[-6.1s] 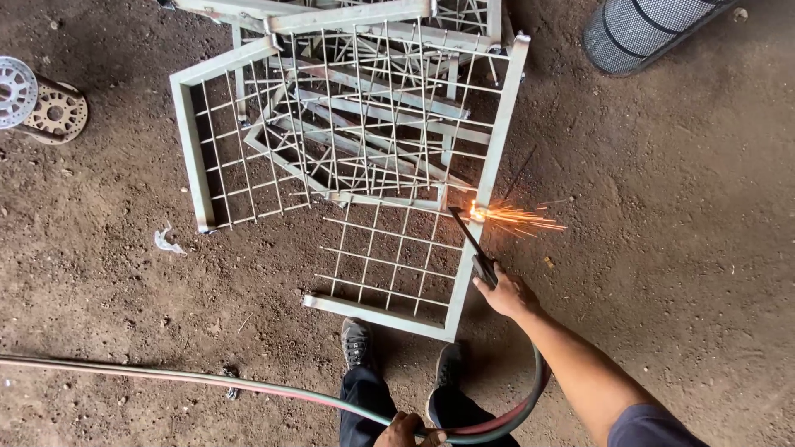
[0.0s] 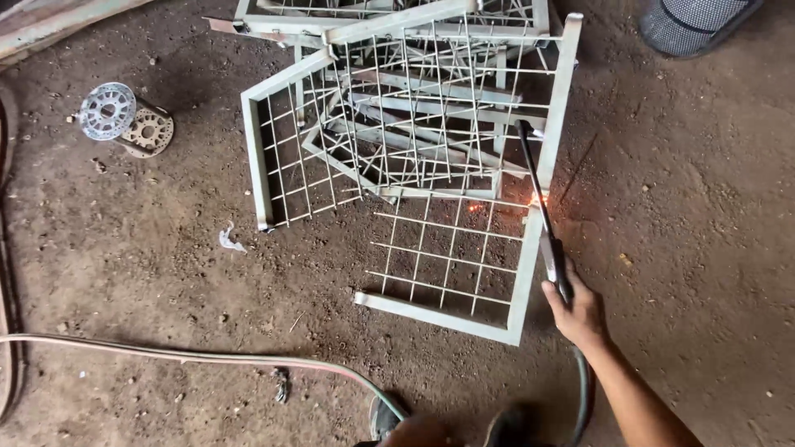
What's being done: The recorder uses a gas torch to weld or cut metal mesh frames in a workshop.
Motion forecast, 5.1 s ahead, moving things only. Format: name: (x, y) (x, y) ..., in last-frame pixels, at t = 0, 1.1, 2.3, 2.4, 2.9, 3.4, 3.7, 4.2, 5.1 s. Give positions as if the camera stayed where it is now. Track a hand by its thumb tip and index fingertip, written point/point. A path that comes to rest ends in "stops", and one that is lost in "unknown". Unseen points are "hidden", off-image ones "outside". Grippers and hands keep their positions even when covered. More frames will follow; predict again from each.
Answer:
gas cutting torch with hoses: (547, 223) (511, 278) (502, 281) (499, 280) (499, 281) (500, 278) stops
white metal mesh frame corner section: (450, 261) (445, 298) (442, 302) (441, 301) (443, 298) stops
large bent white mesh frame: (410, 109) (410, 109) (376, 123) (372, 124) (373, 118) stops
right hand: (544, 286)/(561, 254) (515, 316)/(528, 286) (505, 316)/(523, 288) (503, 316)/(519, 286) (502, 315)/(519, 286) (504, 314)/(521, 285) (503, 313)/(518, 284) (506, 310)/(522, 281) (508, 309)/(524, 281)

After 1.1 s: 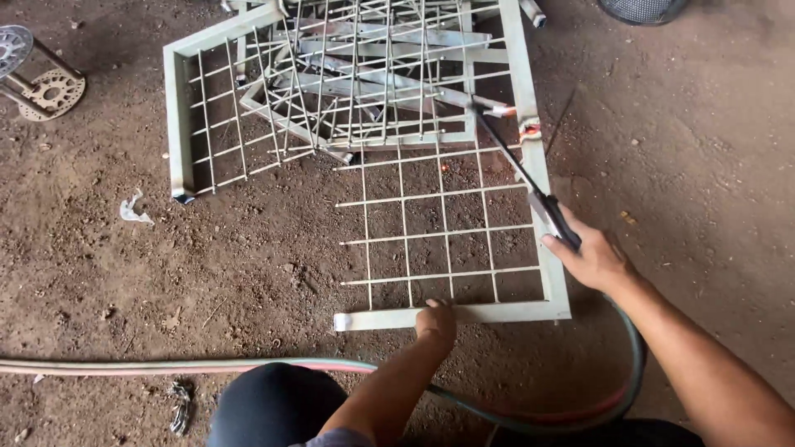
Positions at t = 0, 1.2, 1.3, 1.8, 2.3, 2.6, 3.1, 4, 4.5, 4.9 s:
gas cutting torch with hoses: (534, 192) (517, 217) (514, 216) (515, 213) stops
right hand: (545, 242)/(557, 202) (528, 259)/(545, 225) (525, 258)/(540, 223) (525, 255)/(540, 220) (527, 254)/(542, 220) (526, 253)/(539, 219) (528, 253)/(542, 220) stops

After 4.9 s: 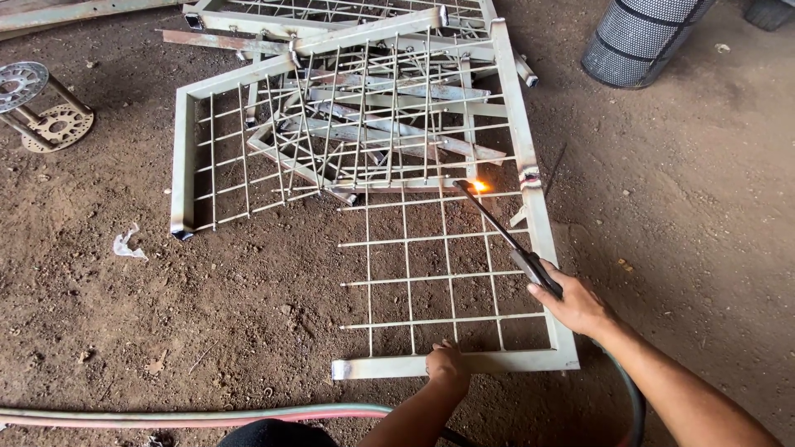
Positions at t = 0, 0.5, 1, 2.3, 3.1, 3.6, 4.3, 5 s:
gas cutting torch with hoses: (518, 248) (518, 248) (519, 249) (511, 248) (496, 250) stops
left hand: (446, 366)/(445, 341) (445, 368)/(444, 342) (450, 372)/(446, 340) (454, 374)/(447, 357) (460, 372)/(455, 366) stops
right hand: (531, 289)/(541, 261) (532, 289)/(541, 261) (533, 288)/(539, 259) (527, 289)/(530, 256) (515, 290)/(517, 259) stops

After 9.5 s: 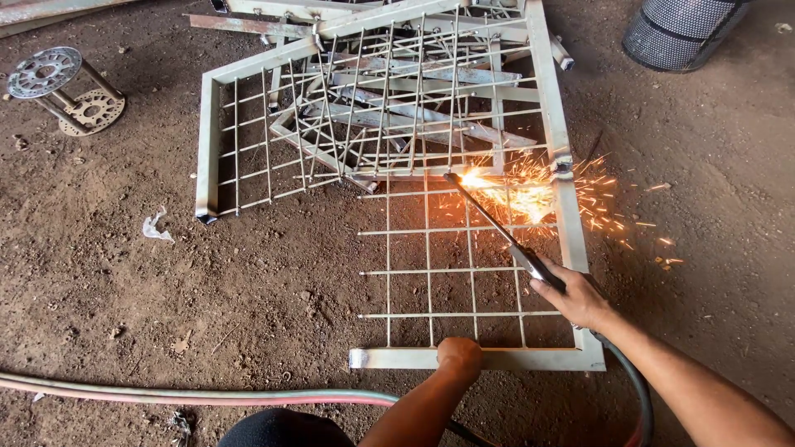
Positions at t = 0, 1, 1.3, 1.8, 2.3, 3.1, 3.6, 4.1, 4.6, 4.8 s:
gas cutting torch with hoses: (517, 245) (513, 246) (505, 248) (483, 239) (480, 243) (479, 242) (480, 244) (476, 244) (482, 236) (481, 246)
right hand: (535, 286)/(540, 258) (532, 289)/(534, 257) (525, 289)/(525, 258) (503, 277)/(504, 250) (498, 282)/(499, 252) stops

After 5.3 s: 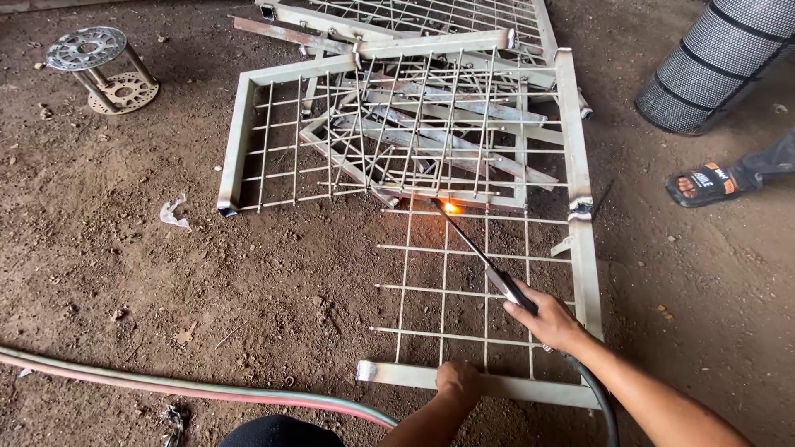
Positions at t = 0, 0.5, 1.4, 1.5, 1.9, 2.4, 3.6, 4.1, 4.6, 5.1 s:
gas cutting torch with hoses: (493, 267) (492, 267) (490, 266) (490, 266) (490, 267) (490, 268) (476, 265) (456, 255) stops
left hand: (464, 389)/(456, 388) (462, 391)/(457, 389) (462, 390)/(458, 385) (462, 390)/(458, 385) (461, 390)/(459, 387) (462, 391)/(458, 388) (469, 385)/(464, 383) (467, 378)/(458, 368) (460, 389)/(455, 388) (462, 387)/(457, 385)
right hand: (506, 306)/(508, 279) (509, 307)/(510, 280) (509, 306)/(511, 281) (509, 306)/(511, 280) (507, 306)/(510, 278) (507, 306)/(510, 281) (492, 304)/(495, 275) (470, 291)/(475, 267) stops

